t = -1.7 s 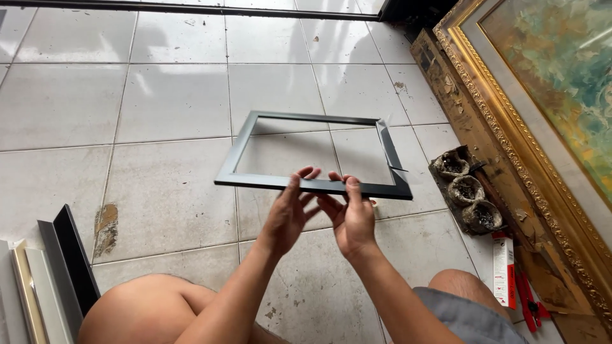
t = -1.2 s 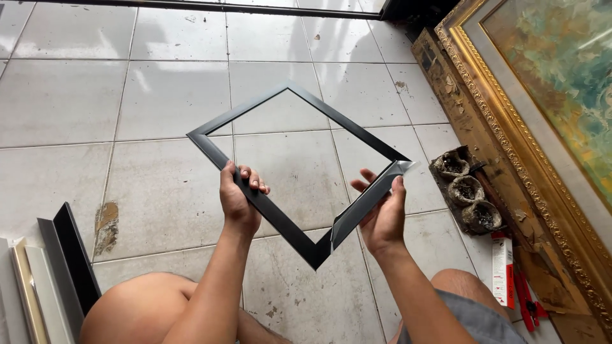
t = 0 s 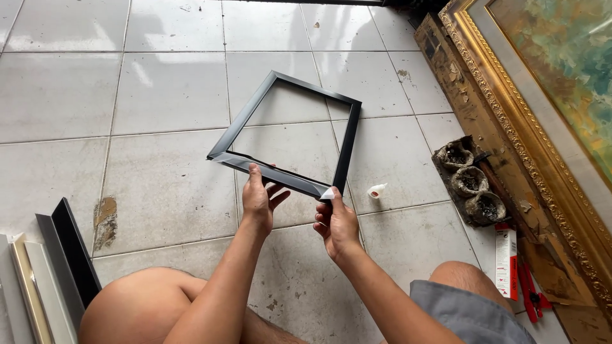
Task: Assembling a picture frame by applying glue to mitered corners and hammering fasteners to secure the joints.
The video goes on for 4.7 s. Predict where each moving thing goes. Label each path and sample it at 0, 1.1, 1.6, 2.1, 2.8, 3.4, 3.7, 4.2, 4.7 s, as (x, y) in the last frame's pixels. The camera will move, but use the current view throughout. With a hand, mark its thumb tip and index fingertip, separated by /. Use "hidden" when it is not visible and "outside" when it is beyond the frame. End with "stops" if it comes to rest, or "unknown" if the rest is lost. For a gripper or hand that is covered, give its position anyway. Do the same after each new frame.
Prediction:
black picture frame: (290, 134) (308, 135) (318, 126) (369, 96) (415, 186) (400, 212) (409, 217) stops
small white glue bottle: (377, 191) (377, 191) (377, 191) (377, 191) (377, 191) (330, 201) (325, 206) stops
left hand: (253, 165)/(273, 165) (292, 173)/(300, 191) (293, 168)/(302, 188) (297, 178)/(272, 159) (298, 179)/(281, 144) (298, 180)/(282, 144) (302, 183)/(289, 147) stops
right hand: (333, 187)/(319, 199) (331, 182)/(332, 189) (332, 181)/(336, 187) (321, 206)/(327, 207) (370, 196)/(390, 183) (322, 210)/(323, 206) (317, 211)/(319, 209) stops

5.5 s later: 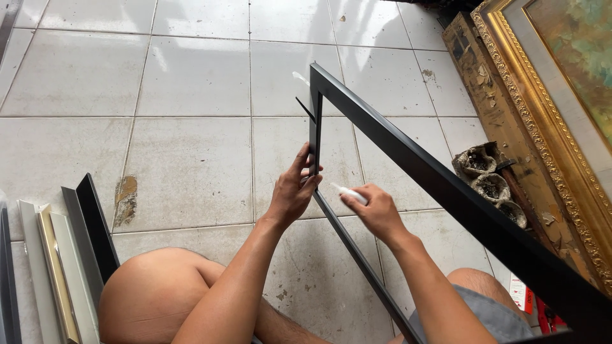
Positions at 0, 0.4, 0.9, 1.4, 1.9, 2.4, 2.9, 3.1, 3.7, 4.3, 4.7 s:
black picture frame: (430, 220) (423, 170) (364, 89) (342, 129) (358, 121) (400, 89) (297, 117) (299, 128) (287, 125) stops
small white glue bottle: (353, 195) (396, 193) (401, 190) (401, 190) (401, 190) (401, 190) (401, 190) (406, 191) (356, 194) (346, 199) (345, 198)
left hand: (319, 177)/(309, 140) (310, 170)/(291, 136) (323, 168)/(308, 161) (328, 172)/(308, 171) (318, 157)/(308, 160) (361, 183)/(354, 149) (318, 164)/(320, 164) (304, 160)/(306, 162) (294, 165)/(287, 162) stops
right hand: (340, 196)/(345, 195) (390, 197)/(394, 186) (350, 178)/(345, 174) (352, 183)/(346, 181) (362, 175)/(356, 171) (360, 174)/(377, 161) (324, 191)/(328, 175) (396, 196)/(411, 188) (343, 202)/(347, 203) (337, 206)/(338, 206) (335, 205)/(337, 206)

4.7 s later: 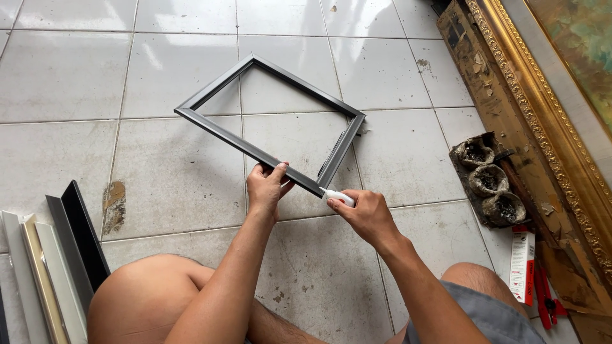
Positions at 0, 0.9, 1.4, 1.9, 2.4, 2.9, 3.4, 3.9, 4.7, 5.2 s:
black picture frame: (275, 124) (276, 123) (276, 123) (276, 124) (282, 126) (281, 110) (378, 78) (310, 130) (324, 89) (275, 90)
small white glue bottle: (339, 198) (343, 200) (396, 186) stops
left hand: (287, 164)/(280, 161) (287, 163)/(280, 161) (284, 159)/(280, 157) (284, 161)/(280, 158) (289, 164)/(286, 162) (296, 159)/(290, 154) (294, 147)/(294, 148) (263, 143)/(281, 159) (288, 135)/(318, 178) (271, 128)/(287, 138)
right hand: (330, 203)/(333, 204) (333, 206)/(336, 208) (390, 189)/(395, 183) (334, 183)/(355, 179) (348, 165)/(364, 170) (365, 165)/(339, 192) (360, 169)/(355, 158) (382, 166)/(337, 163) (373, 116)/(361, 112) (292, 170)/(291, 142)

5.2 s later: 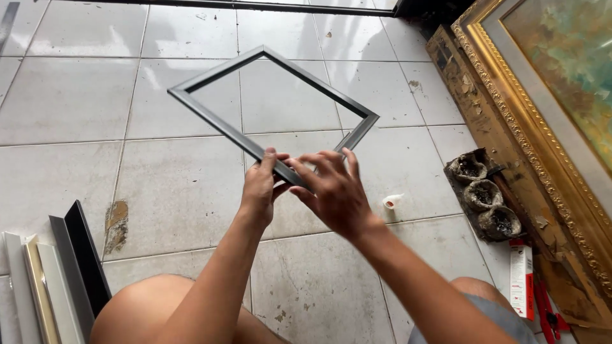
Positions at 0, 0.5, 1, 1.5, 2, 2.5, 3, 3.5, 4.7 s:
black picture frame: (275, 113) (267, 117) (273, 122) (273, 123) (282, 125) (284, 127) (287, 130) (287, 135) (291, 135)
left hand: (272, 148)/(287, 157) (266, 146)/(279, 156) (270, 150)/(283, 156) (270, 147)/(283, 154) (279, 150)/(291, 158) (279, 157)/(292, 165) (287, 165)/(291, 176) (276, 172)/(276, 196) (494, 263)/(487, 229)
right hand: (292, 188)/(292, 162) (244, 254)/(258, 208) (255, 265)/(250, 237) (268, 249)/(283, 209) (257, 256)/(269, 217) (333, 202)/(317, 217) (315, 187)/(308, 197) (313, 196)/(303, 220) (495, 226)/(491, 213)

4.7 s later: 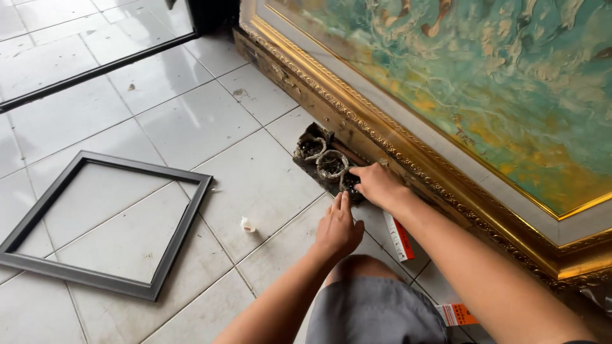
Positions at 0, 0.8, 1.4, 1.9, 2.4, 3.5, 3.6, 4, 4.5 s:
bunch of small metal fasteners: hidden hidden (323, 185) (289, 219) stops
single small metal fastener: hidden hidden hidden hidden (301, 208) (199, 275) (174, 282) (154, 274) (150, 282)
left hand: (360, 225)/(345, 195) (358, 232)/(347, 205) (303, 242)/(300, 223) (293, 255)/(289, 231) (292, 256)/(292, 232) (168, 308)/(151, 289) (168, 309)/(151, 292) (169, 312)/(156, 286) (168, 314)/(154, 289)
right hand: (358, 184)/(351, 174) (354, 182)/(355, 178) (320, 182)/(321, 178) (299, 214)/(294, 211) (309, 211)/(303, 207) (194, 283)/(199, 270) (162, 288)/(171, 280) (151, 276)/(152, 269) (148, 282)/(145, 280)

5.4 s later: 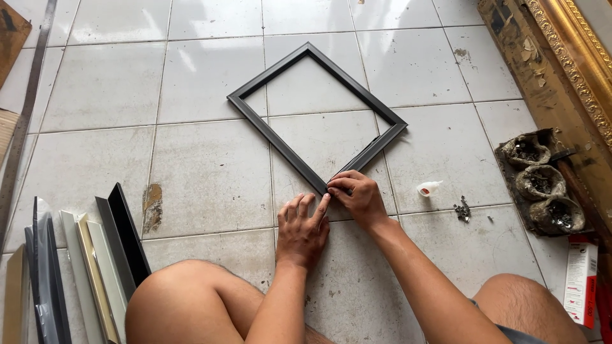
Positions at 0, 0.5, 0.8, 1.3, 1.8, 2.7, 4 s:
small wooden-handled hammer: (574, 177) (574, 177) (574, 177) (574, 177) (583, 186) (360, 196) (345, 210)
left hand: (325, 219)/(329, 195) (326, 219)/(327, 191) (330, 220)/(322, 191) (333, 219)/(323, 189) (332, 220)/(326, 193) (338, 226)/(330, 198) (336, 226)/(330, 202)
right hand: (330, 188)/(328, 186) (368, 161)/(366, 160) (505, 162)/(510, 153) (605, 222)/(586, 200) (580, 211)/(589, 215) (365, 213)/(356, 182) (351, 222)/(338, 196)

